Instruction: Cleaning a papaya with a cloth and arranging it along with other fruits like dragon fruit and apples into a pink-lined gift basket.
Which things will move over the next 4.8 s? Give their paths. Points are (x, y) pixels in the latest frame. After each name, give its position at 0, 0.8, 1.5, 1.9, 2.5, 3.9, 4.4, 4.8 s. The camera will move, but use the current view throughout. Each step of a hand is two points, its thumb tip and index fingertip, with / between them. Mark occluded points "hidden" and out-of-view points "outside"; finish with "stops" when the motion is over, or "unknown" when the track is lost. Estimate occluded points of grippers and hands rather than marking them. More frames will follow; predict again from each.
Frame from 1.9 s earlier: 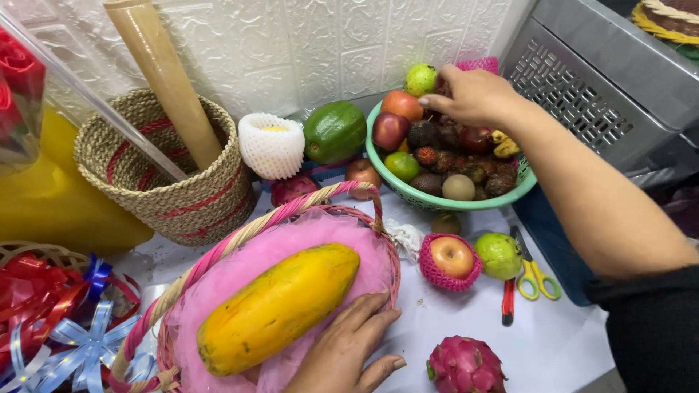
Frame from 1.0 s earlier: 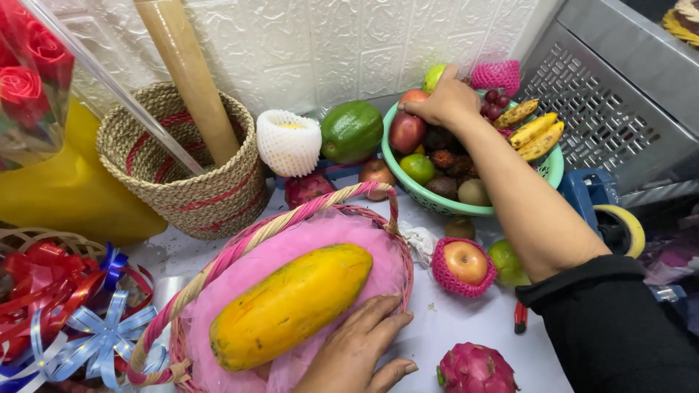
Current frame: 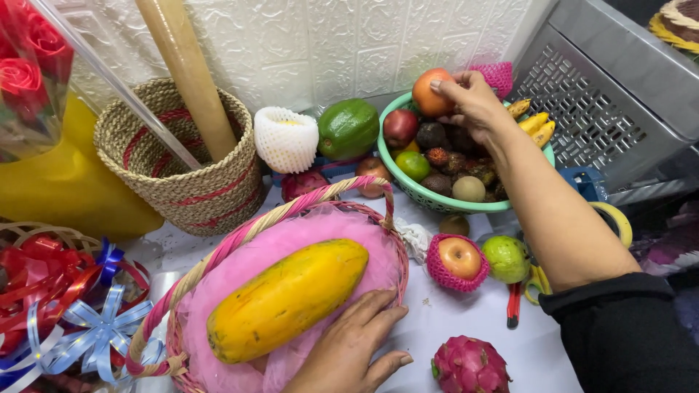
orange-red apple: (434, 92) (466, 96) (494, 107) (483, 118) (443, 299) (425, 294) stops
right hand: (433, 82)/(449, 78) (460, 98)/(472, 85) (487, 129)/(497, 93) (479, 139)/(480, 102) (461, 331)/(424, 279) (452, 170)/(441, 150) (438, 160)/(421, 119) (450, 140)/(441, 112)

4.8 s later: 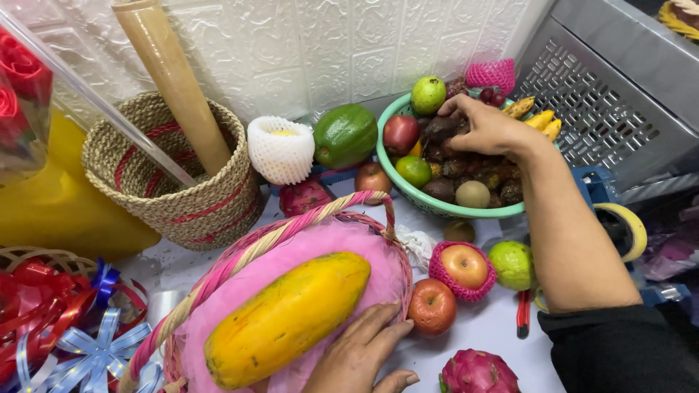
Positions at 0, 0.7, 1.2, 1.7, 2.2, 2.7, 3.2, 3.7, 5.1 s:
dark red apple: (401, 134) (399, 135) (444, 118) (443, 156) (443, 156) (443, 156) (443, 156) (448, 146) (406, 114)
dark brown round fruit: (442, 131) hidden hidden (480, 151) (480, 151) (480, 151) (480, 151) hidden (482, 149)
yellow-green orange: (413, 150) (413, 150) (413, 150) (413, 150) (403, 148) (402, 134) (407, 148) stops
right hand: (452, 145)/(441, 115) (390, 146)/(396, 111) (440, 143)/(438, 110) (418, 137)/(425, 132) (401, 161)/(400, 143) (401, 149)/(398, 114) (403, 132)/(406, 115) (453, 170)/(436, 133) (478, 151)/(482, 130)

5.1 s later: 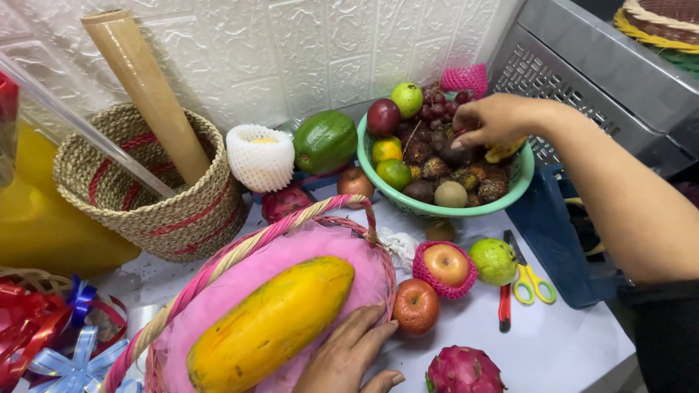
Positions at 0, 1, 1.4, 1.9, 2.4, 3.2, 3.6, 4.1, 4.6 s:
dark brown round fruit: (459, 150) (451, 198) (379, 277) (371, 269) (376, 272) (373, 274) (378, 270) (372, 272) (372, 268)
left hand: (398, 376)/(395, 322) (404, 378)/(398, 322) (401, 377)/(396, 321) (398, 370)/(390, 310) (416, 365)/(407, 323) (336, 311)/(295, 277) (336, 320)/(288, 276) (315, 353)/(257, 288) (296, 354)/(245, 293)
right hand: (455, 152)/(458, 131) (459, 211)/(433, 176) (385, 290)/(365, 253) (373, 282)/(362, 249) (376, 292)/(366, 255) (374, 291)/(361, 257) (379, 289)/(368, 255) (382, 291)/(357, 256) (380, 286)/(363, 252)

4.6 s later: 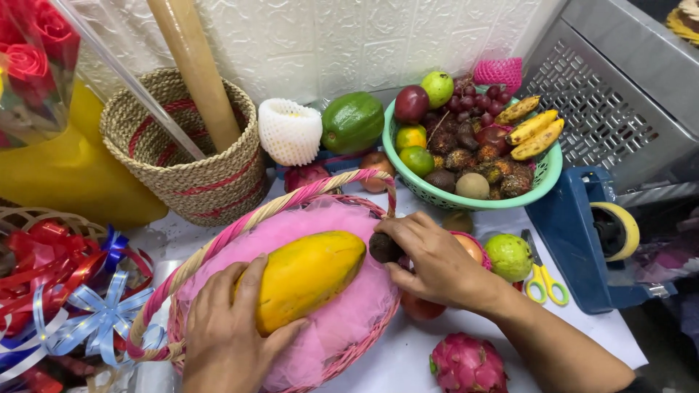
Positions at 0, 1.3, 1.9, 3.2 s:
dark brown round fruit: (384, 247) (368, 240) hidden (363, 235)
yellow papaya: (291, 286) (284, 288) (276, 291) (250, 300)
left hand: (303, 321)/(261, 258) (274, 347)/(195, 330) (260, 355)/(197, 342) (258, 350)/(216, 357)
right hand: (390, 266)/(377, 231) (371, 256)/(361, 221) (324, 315)/(288, 239) (297, 319)/(267, 246)

